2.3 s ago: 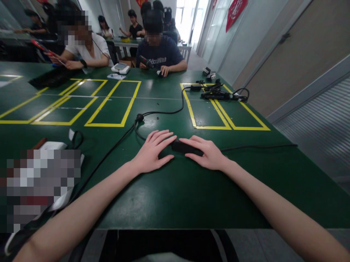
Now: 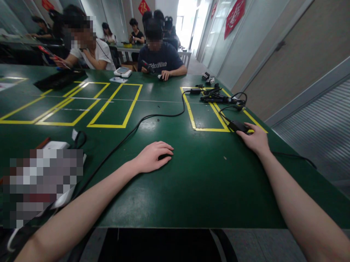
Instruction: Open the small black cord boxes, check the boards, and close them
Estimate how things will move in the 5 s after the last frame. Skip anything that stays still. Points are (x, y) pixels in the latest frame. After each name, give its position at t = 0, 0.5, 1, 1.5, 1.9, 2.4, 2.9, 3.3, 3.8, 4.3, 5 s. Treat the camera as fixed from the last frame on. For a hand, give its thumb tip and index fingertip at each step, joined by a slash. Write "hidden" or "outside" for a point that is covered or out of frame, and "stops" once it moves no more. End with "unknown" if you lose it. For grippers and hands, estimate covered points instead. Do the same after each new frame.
small black cord box with circuit board: (240, 127) (242, 130) (240, 127) (240, 129) (239, 128) (239, 129) (240, 129) (228, 132) (177, 166) (178, 158) (177, 156)
black plastic box lid: hidden hidden hidden hidden hidden hidden hidden hidden (172, 155) (175, 146) (175, 146)
left hand: (170, 158)/(173, 158) (171, 158)/(173, 158) (171, 158)/(174, 158) (171, 158)/(174, 158) (171, 158)/(174, 158) (171, 158)/(173, 158) (171, 158)/(174, 158) (171, 158)/(174, 158) (177, 173)/(172, 163) (175, 171)/(177, 150) (173, 161)/(173, 154)
right hand: (236, 131)/(241, 124) (249, 126)/(247, 128) (235, 131)/(249, 120) (234, 131)/(238, 126) (232, 129)/(235, 130) (232, 131)/(236, 125) (237, 130)/(241, 126) (222, 135)/(225, 131) (178, 174)/(170, 165) (180, 163)/(174, 149) (179, 159)/(174, 151)

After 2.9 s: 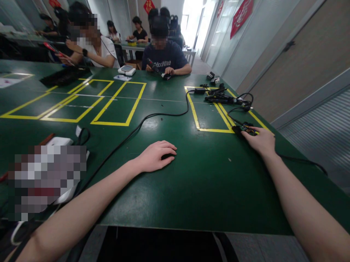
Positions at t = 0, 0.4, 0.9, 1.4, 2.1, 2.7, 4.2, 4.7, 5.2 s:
small black cord box with circuit board: (245, 130) (232, 133) (180, 166) (180, 158) (180, 156) (178, 156) (177, 152) stops
black plastic box lid: hidden hidden (175, 155) (179, 145) (179, 145) (178, 141) stops
left hand: (173, 158)/(176, 157) (173, 158)/(176, 157) (179, 173)/(174, 163) (177, 171)/(180, 150) (176, 161)/(176, 154) (167, 156)/(170, 151) (164, 153)/(168, 150) stops
right hand: (242, 131)/(245, 127) (226, 136)/(230, 132) (180, 174)/(172, 164) (183, 164)/(177, 149) (182, 159)/(177, 150) (181, 158)/(178, 149) (185, 170)/(186, 161) (182, 165)/(180, 156) (190, 152)/(190, 148)

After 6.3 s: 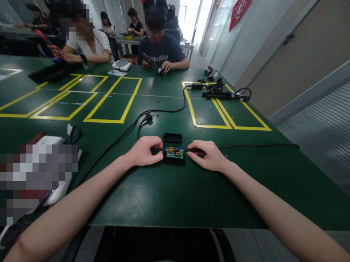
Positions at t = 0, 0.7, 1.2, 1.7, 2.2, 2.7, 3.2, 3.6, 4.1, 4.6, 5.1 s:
left hand: (161, 152)/(158, 153) (160, 155)/(161, 153) (161, 153)/(162, 154) (162, 153)/(161, 156) (162, 149)/(163, 152) (164, 150)/(167, 141) (167, 156)/(170, 144) stops
right hand: (188, 153)/(189, 154) (186, 152)/(185, 153) (184, 157)/(185, 153) (183, 156)/(186, 153) (182, 154)/(186, 153) (185, 149)/(181, 143) (185, 145)/(179, 142) (185, 144)/(182, 146) (184, 144)/(178, 142) stops

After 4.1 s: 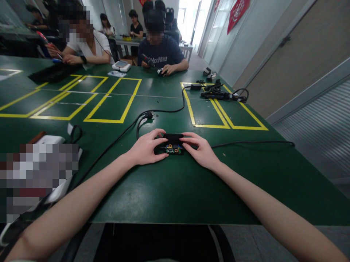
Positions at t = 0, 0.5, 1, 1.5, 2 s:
black plastic box lid: (174, 138) (174, 137) (174, 137) (174, 145) (174, 145)
right hand: (183, 144)/(177, 142) (183, 143)/(178, 142) (182, 145)/(178, 142) (186, 145)/(189, 146) (181, 153)/(180, 147)

